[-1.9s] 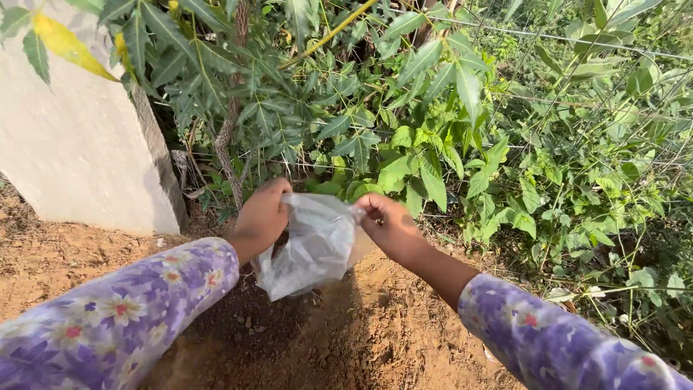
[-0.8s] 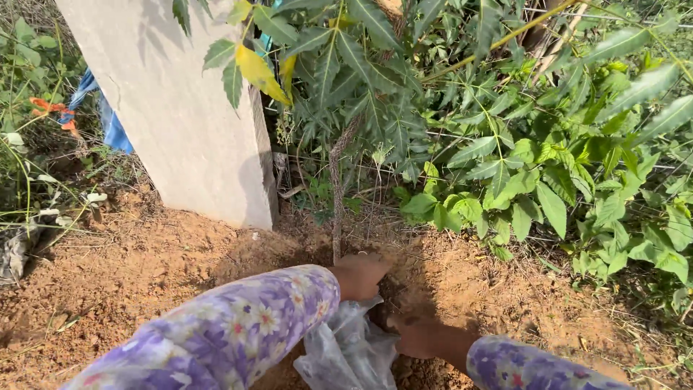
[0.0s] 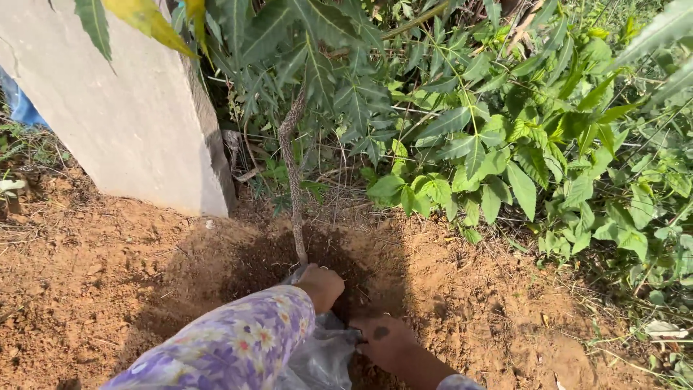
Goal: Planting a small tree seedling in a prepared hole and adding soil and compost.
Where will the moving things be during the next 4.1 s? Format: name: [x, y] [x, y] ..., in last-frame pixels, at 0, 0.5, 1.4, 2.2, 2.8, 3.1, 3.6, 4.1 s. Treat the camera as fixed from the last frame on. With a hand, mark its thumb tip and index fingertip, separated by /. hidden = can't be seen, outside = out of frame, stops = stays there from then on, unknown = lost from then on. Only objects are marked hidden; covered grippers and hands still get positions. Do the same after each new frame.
clear plastic bag: [322, 352] [308, 331] [318, 244] [326, 283] [320, 223] [329, 216] [305, 235] [340, 278]
left hand: [322, 301]/[326, 298] [279, 268]/[285, 261] [252, 169]/[249, 148] [250, 172]/[251, 164] [264, 136]/[257, 137] [242, 112]/[236, 130] [262, 141]/[249, 130] [314, 233]/[315, 205]
right hand: [361, 351]/[357, 323] [362, 289]/[362, 291] [389, 193]/[393, 186] [390, 180]/[389, 175] [396, 168]/[398, 164] [412, 142]/[413, 142] [372, 167]/[375, 162] [369, 181]/[369, 181]

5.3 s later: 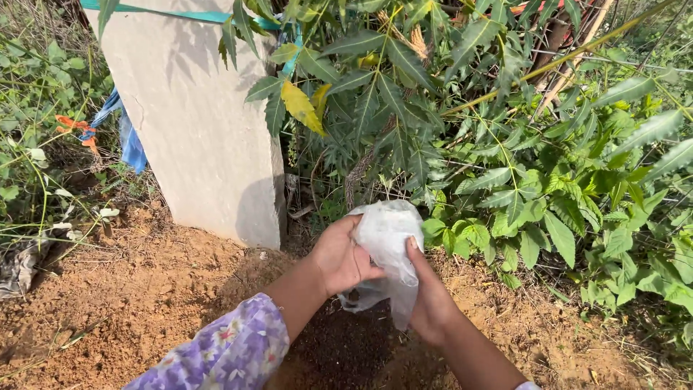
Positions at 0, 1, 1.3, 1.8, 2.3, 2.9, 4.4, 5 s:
clear plastic bag: [387, 251] [508, 296] [568, 339] [579, 363] stops
left hand: [359, 215]/[391, 218] [400, 252]/[415, 260] [454, 257]/[469, 266] [382, 288]/[377, 291] [328, 329]/[312, 296] outside/[345, 357] [352, 360]/[351, 315] [298, 340]/[309, 333]
right hand: [413, 242]/[392, 248] [563, 302]/[554, 303] [620, 351]/[623, 360] [459, 325]/[465, 287] [363, 336]/[371, 305] [370, 381]/[355, 368] [349, 367]/[355, 328] [409, 352]/[395, 350]

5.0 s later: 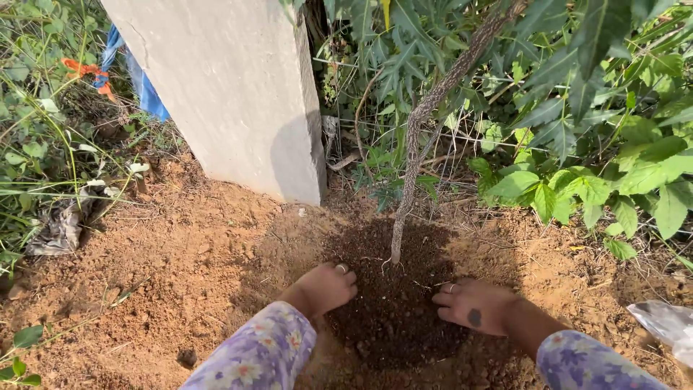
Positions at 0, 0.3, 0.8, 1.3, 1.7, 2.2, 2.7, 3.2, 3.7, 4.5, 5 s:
left hand: [334, 297]/[346, 290] [356, 278]/[355, 265] [363, 341]/[375, 315] [382, 336]/[391, 301] [370, 310]/[382, 291] [367, 291]/[377, 285] [370, 307]/[375, 294] [346, 305]/[362, 280] [372, 272]/[388, 250] [366, 331]/[361, 288] [374, 355]/[379, 325]
right hand: [461, 317]/[443, 313] [431, 289]/[426, 259] [419, 352]/[404, 315] [397, 334]/[398, 311] [409, 312]/[400, 283] [411, 310]/[403, 295] [406, 316]/[400, 285] [431, 310]/[412, 289] [424, 262]/[406, 241] [401, 344]/[395, 314] [399, 356]/[390, 321]

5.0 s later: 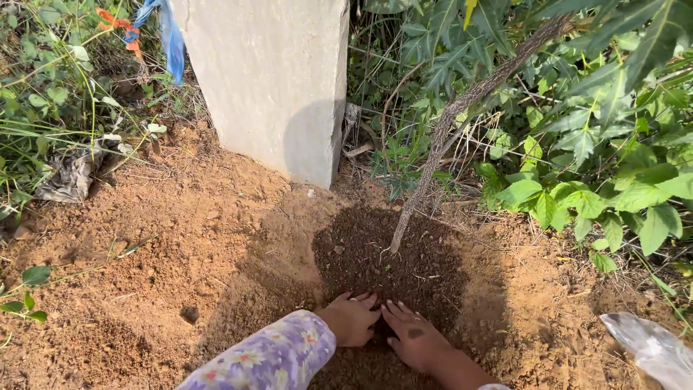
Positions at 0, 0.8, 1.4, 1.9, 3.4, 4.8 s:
left hand: [369, 336]/[376, 310] [368, 310]/[372, 305] [366, 318]/[371, 301] [358, 299]/[366, 266] [370, 348]/[372, 309] [372, 328]/[367, 313]
right hand: [392, 340]/[386, 307] [402, 319]/[407, 315] [397, 331]/[408, 313] [402, 322]/[408, 317] [391, 353]/[393, 319] [395, 340]/[400, 318]

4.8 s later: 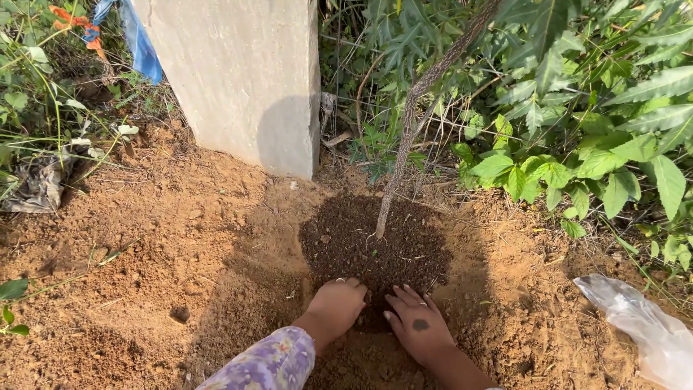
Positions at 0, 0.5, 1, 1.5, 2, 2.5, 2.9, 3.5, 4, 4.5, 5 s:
left hand: [364, 312]/[358, 299] [347, 293]/[352, 269] [350, 274]/[350, 264] [373, 282]/[370, 284] [367, 275]/[366, 281] [358, 273]/[360, 262] [366, 355]/[364, 315] [351, 324]/[359, 302] [364, 313]/[364, 290] [356, 329]/[344, 298] [352, 331]/[341, 289]
right hand: [386, 321]/[389, 300] [352, 314]/[362, 286] [377, 301]/[373, 288] [378, 283]/[381, 277] [376, 280]/[374, 281] [381, 280]/[383, 263] [368, 362]/[368, 322] [371, 361]/[367, 335] [364, 376]/[366, 328] [417, 324]/[428, 289] [437, 286]/[446, 248]

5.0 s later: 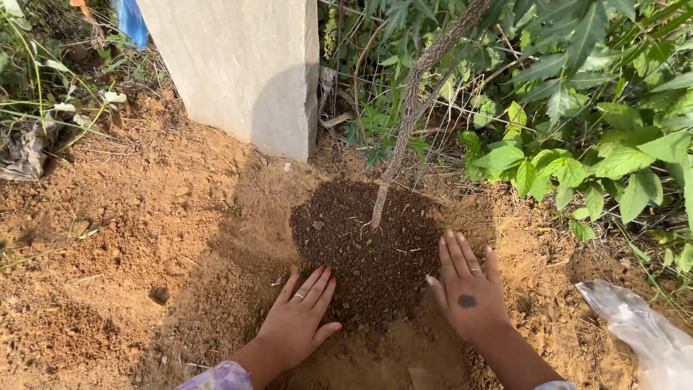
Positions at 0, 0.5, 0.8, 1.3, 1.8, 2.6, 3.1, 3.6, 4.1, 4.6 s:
left hand: [337, 332]/[329, 287] [344, 325]/[334, 274] [335, 332]/[329, 285] [291, 268]/[280, 223] [272, 268]/[254, 229] [326, 287]/[318, 250] [385, 282]/[382, 247] [348, 257]/[343, 209] [270, 274]/[249, 255] [544, 310]/[510, 271]
right hand: [430, 290]/[442, 250] [424, 282]/[443, 250] [345, 291]/[367, 258] [308, 259]/[328, 238] [295, 278]/[311, 257] [332, 313]/[346, 281] [410, 309]/[417, 317] [384, 286]/[383, 275] [293, 349]/[278, 265] [652, 375]/[603, 292]

